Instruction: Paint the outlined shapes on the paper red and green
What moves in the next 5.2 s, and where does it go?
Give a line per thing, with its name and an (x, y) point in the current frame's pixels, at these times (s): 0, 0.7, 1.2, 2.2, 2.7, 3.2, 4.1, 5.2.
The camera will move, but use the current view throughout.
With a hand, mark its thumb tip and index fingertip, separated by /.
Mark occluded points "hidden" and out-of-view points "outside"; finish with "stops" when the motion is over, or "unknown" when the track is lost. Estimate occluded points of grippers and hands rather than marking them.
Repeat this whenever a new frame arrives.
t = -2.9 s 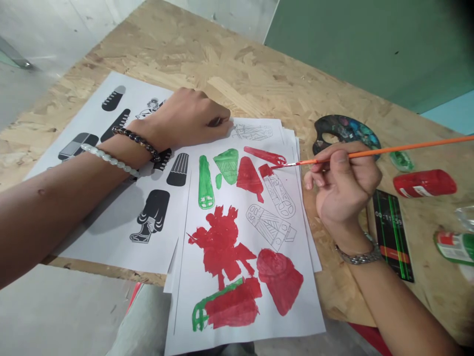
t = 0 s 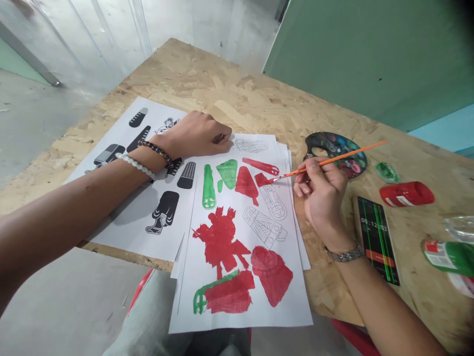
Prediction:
orange paintbrush: (327, 162) (332, 163) (335, 163) (342, 165) (342, 166) (343, 165) (341, 164) (339, 174)
right hand: (305, 159)/(302, 171) (309, 159)/(306, 171) (315, 158)/(309, 173) (317, 159)/(308, 174) (318, 160)/(310, 175) (318, 159)/(309, 174) (316, 160)/(309, 173) (309, 167)/(297, 169)

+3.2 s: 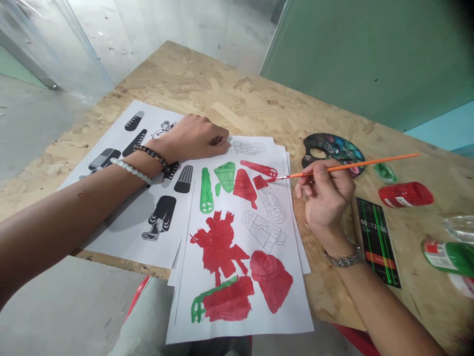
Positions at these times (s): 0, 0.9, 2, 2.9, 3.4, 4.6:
orange paintbrush: (342, 167) (340, 166) (338, 177) (324, 168) (327, 165) (336, 164)
right hand: (316, 162)/(308, 176) (314, 162)/(307, 175) (307, 170)/(295, 171) (299, 170)/(291, 177) (294, 171)/(289, 178) (300, 168)/(295, 177)

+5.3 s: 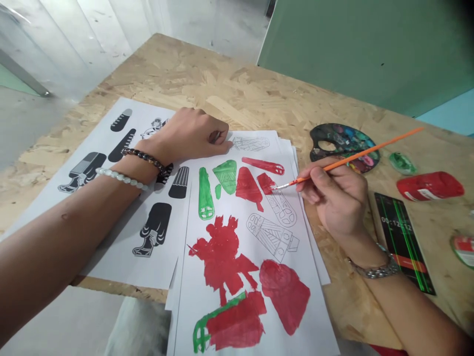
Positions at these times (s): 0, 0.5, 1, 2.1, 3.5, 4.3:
orange paintbrush: (347, 159) (342, 162) (347, 161) (340, 162) (329, 166) (350, 161)
left hand: (228, 143)/(219, 153) (228, 143)/(220, 152) (224, 142)/(210, 148) (227, 143)/(220, 150) (224, 143)/(209, 145) (226, 141)/(209, 146)
right hand: (312, 168)/(304, 178) (313, 168)/(304, 179) (314, 166)/(306, 178) (313, 167)/(308, 180) (308, 172)/(306, 185) (326, 160)/(312, 163)

